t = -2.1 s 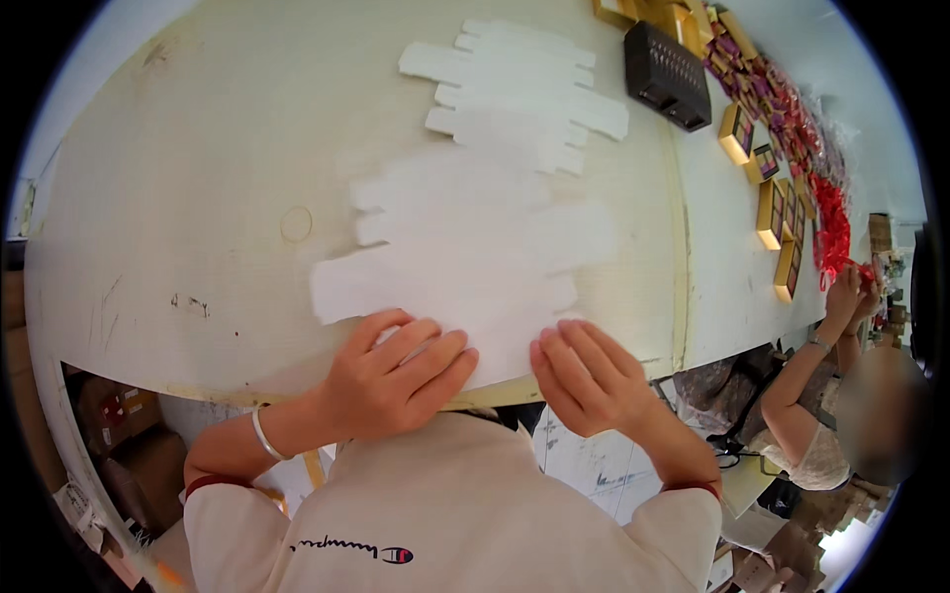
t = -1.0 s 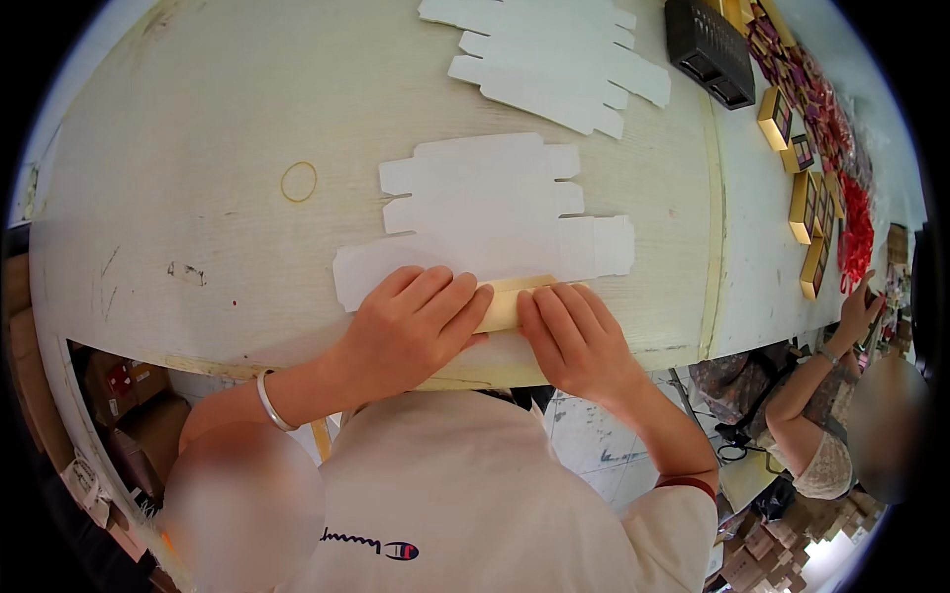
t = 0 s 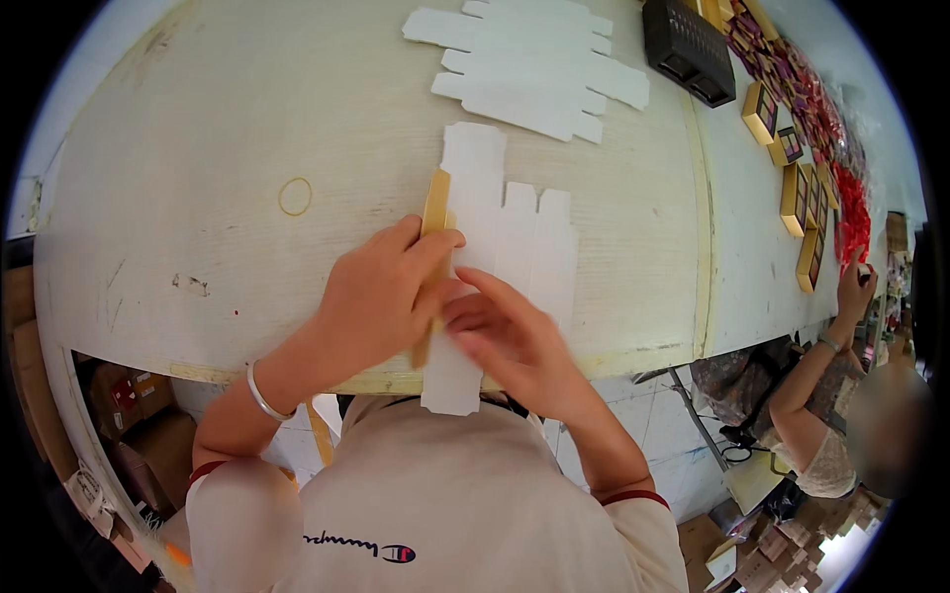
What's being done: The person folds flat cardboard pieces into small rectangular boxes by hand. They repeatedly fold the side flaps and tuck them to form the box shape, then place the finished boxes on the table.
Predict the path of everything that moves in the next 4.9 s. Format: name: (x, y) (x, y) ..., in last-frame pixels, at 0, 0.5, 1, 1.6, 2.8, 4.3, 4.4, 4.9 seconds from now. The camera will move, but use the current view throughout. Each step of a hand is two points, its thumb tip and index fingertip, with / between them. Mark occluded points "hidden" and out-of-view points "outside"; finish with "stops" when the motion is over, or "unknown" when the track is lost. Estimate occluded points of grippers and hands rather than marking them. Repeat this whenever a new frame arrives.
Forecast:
white and gold cardboard box blank: (482, 259) (478, 294) (474, 307) (467, 299) (473, 260) (480, 254) (479, 255) (479, 273)
left hand: (440, 279)/(451, 243) (471, 237)/(496, 217) (486, 255)/(506, 246) (440, 361)/(442, 332) (425, 296)/(436, 289) (463, 328)/(471, 321) (463, 328)/(467, 323) (464, 353)/(477, 345)
right hand: (476, 332)/(469, 278) (512, 375)/(509, 350) (505, 369)/(505, 355) (500, 354)/(497, 328) (473, 349)/(479, 331) (491, 328)/(480, 311) (496, 329)/(482, 315) (493, 384)/(487, 382)

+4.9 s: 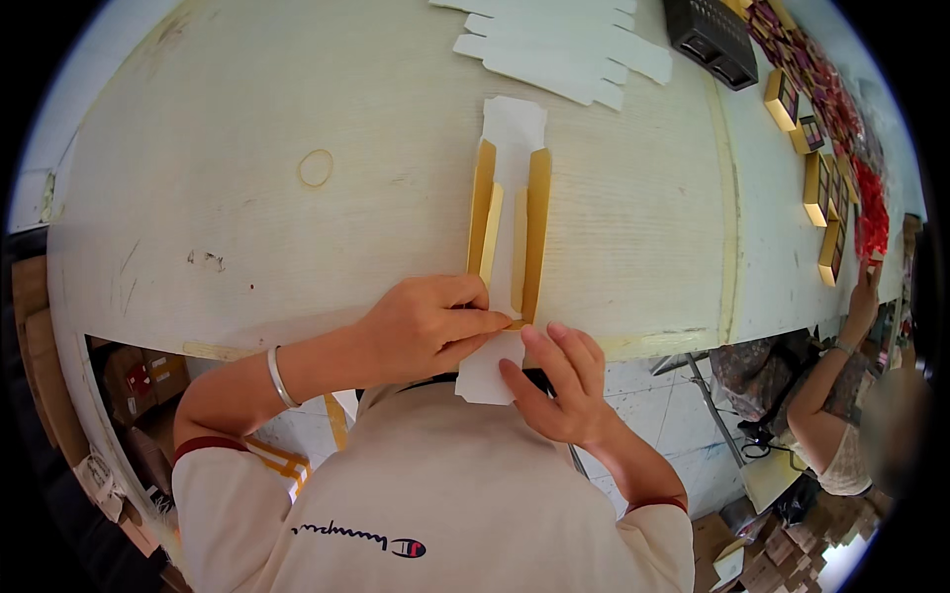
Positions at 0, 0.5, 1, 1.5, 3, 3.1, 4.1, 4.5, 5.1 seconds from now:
white and gold cardboard box blank: (506, 249) (498, 236) (498, 223) (494, 220) (487, 277) (486, 278) (482, 207) (504, 269) (497, 256)
left hand: (489, 331)/(504, 322) (496, 342)/(513, 299) (489, 316)/(488, 274) (475, 319)/(474, 305) (432, 343)/(449, 320) (432, 345)/(447, 322) (477, 287)/(484, 283) (476, 350)/(480, 344) (472, 325)/(484, 300)
right hand: (518, 365)/(513, 362) (518, 333)/(508, 311) (519, 329)/(509, 299) (524, 321)/(512, 310) (536, 346)/(507, 320) (533, 352)/(506, 323) (503, 364)/(500, 321) (499, 399)/(496, 386) (502, 327)/(502, 317)

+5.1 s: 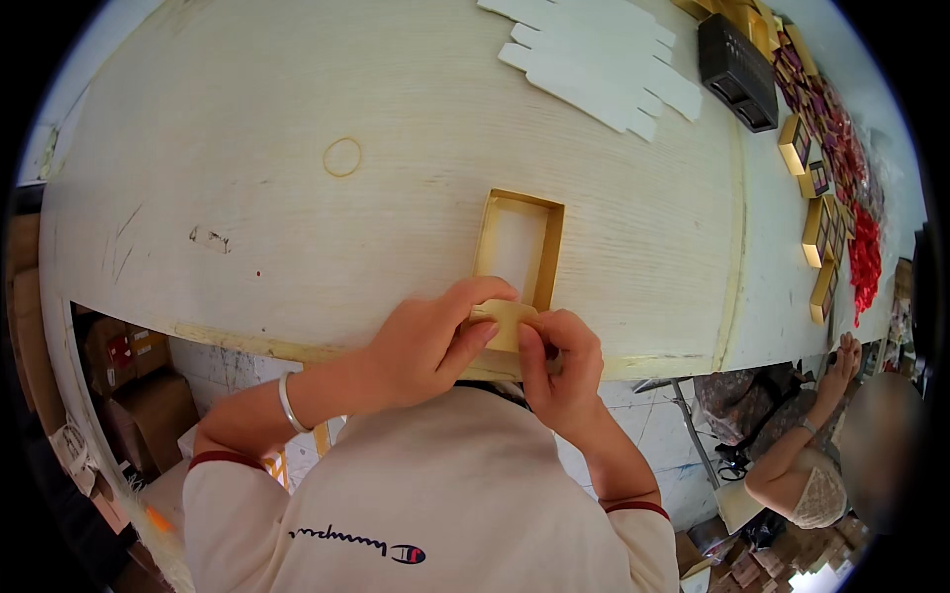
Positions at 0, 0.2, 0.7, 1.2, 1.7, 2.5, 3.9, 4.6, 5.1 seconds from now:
white and gold cardboard box blank: (518, 267) (525, 258) (521, 255) (524, 253) (533, 242) hidden hidden hidden hidden
white and gold cardboard box blank: (589, 55) (589, 55) (589, 55) (589, 55) (589, 55) (589, 55) (540, 258) (536, 265) (544, 259)
left hand: (487, 332)/(501, 309) (478, 318)/(491, 310) (476, 338)/(488, 320) (468, 333)/(484, 325) (464, 312)/(482, 303) (458, 309)/(463, 288) (481, 351)/(486, 342) (494, 348)/(514, 319) (502, 308)/(508, 302)
right hand: (514, 336)/(516, 327) (510, 343)/(511, 319) (520, 337)/(509, 319) (516, 345)/(508, 319) (513, 341)/(495, 316) (604, 109)/(628, 32) (539, 362)/(551, 345) (548, 347)/(557, 319) (557, 324)/(560, 320)

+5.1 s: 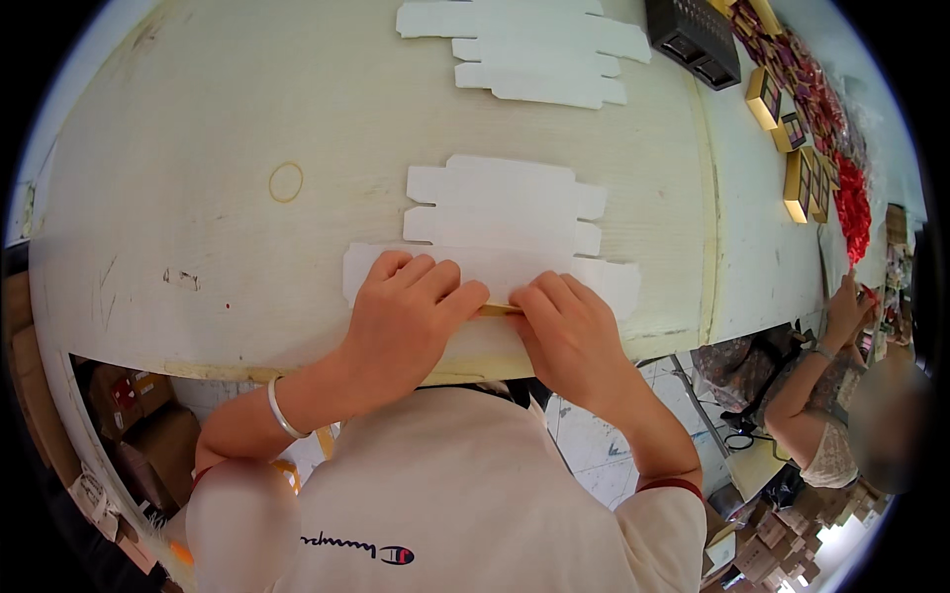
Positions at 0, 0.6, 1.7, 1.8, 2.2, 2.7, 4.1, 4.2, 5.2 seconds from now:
white and gold cardboard box blank: (500, 252) (477, 280) (483, 295) (483, 296) (492, 290) (499, 266) (492, 259) (490, 261) (480, 248)
left hand: (464, 308)/(467, 301) (435, 275)/(453, 249) (474, 360)/(471, 320) (472, 356)/(466, 325) (469, 259)/(489, 207) (449, 280)/(462, 273) (461, 337)/(471, 330) (462, 335)/(472, 331) (478, 343)/(471, 325)
right hand: (524, 317)/(524, 313) (546, 342)/(537, 309) (504, 357)/(511, 324) (510, 350)/(512, 327) (524, 326)/(510, 315) (518, 329)/(514, 317) (486, 347)/(506, 334) (489, 343)/(503, 331) (496, 337)/(497, 315)

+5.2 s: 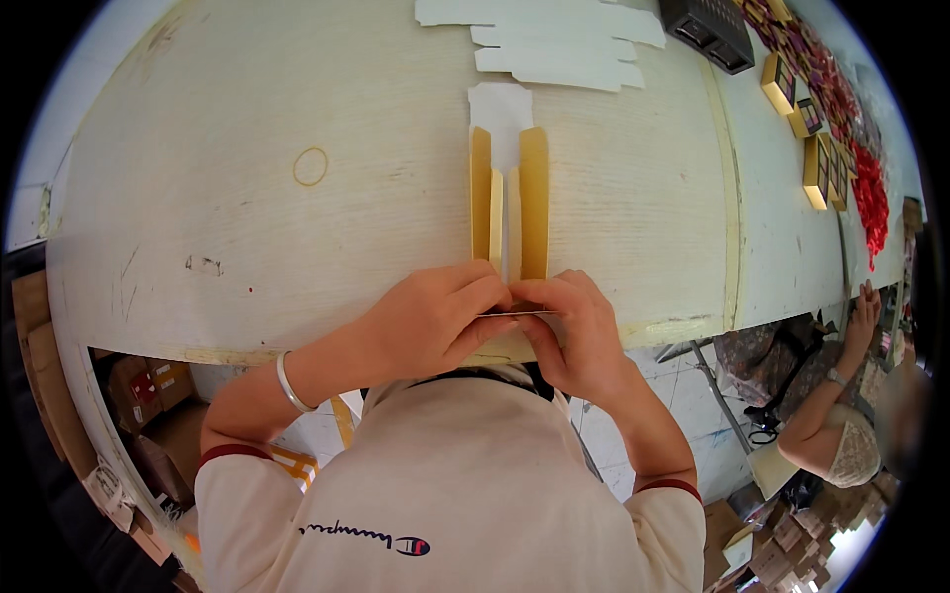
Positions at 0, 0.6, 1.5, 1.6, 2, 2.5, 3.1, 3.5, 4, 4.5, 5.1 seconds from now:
white and gold cardboard box blank: (506, 230) (522, 216) (505, 228) (489, 249) (463, 217) (492, 231) (488, 222) (484, 218) (495, 232) (482, 231) (489, 223)
left hand: (505, 326)/(497, 308) (492, 304)/(507, 281) (467, 232)/(488, 182) (464, 224)/(495, 172) (493, 303)/(523, 261) (444, 335)/(471, 303) (482, 299)/(478, 288) (484, 298)/(487, 289) (479, 314)/(487, 307) (465, 326)/(475, 302) (478, 305)/(477, 282)
right hand: (523, 321)/(524, 297) (531, 305)/(525, 276) (513, 343)/(497, 317) (499, 367)/(483, 333) (525, 331)/(521, 316) (545, 305)/(526, 285) (508, 299)/(517, 292) (528, 348)/(515, 327) (534, 328)/(515, 308) (523, 318)/(497, 282) (512, 304)/(508, 276)

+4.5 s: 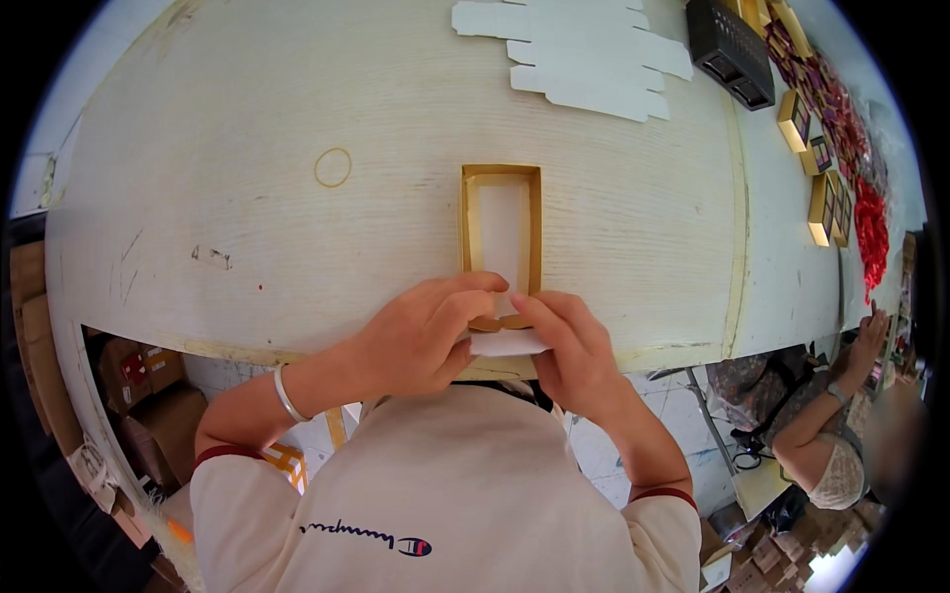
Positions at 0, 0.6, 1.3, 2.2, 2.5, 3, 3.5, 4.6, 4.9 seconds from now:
white and gold cardboard box blank: (500, 248) (508, 243) (518, 240) (495, 239) (820, 33) (800, 30) stops
white and gold cardboard box blank: (577, 44) (577, 44) (577, 44) (577, 44) (577, 44) (575, 40) (576, 46) (529, 240) (527, 237)
left hand: (476, 340)/(489, 318) (491, 320)/(493, 299) (484, 319)/(486, 311) (486, 332)/(494, 301) (465, 326)/(467, 276) (476, 333)/(471, 305) (487, 341)/(482, 319) (493, 328)/(504, 305) (499, 317)/(499, 300)
right hand: (532, 335)/(512, 300) (524, 321)/(524, 295) (521, 330)/(520, 320) (541, 316)/(552, 309) unknown

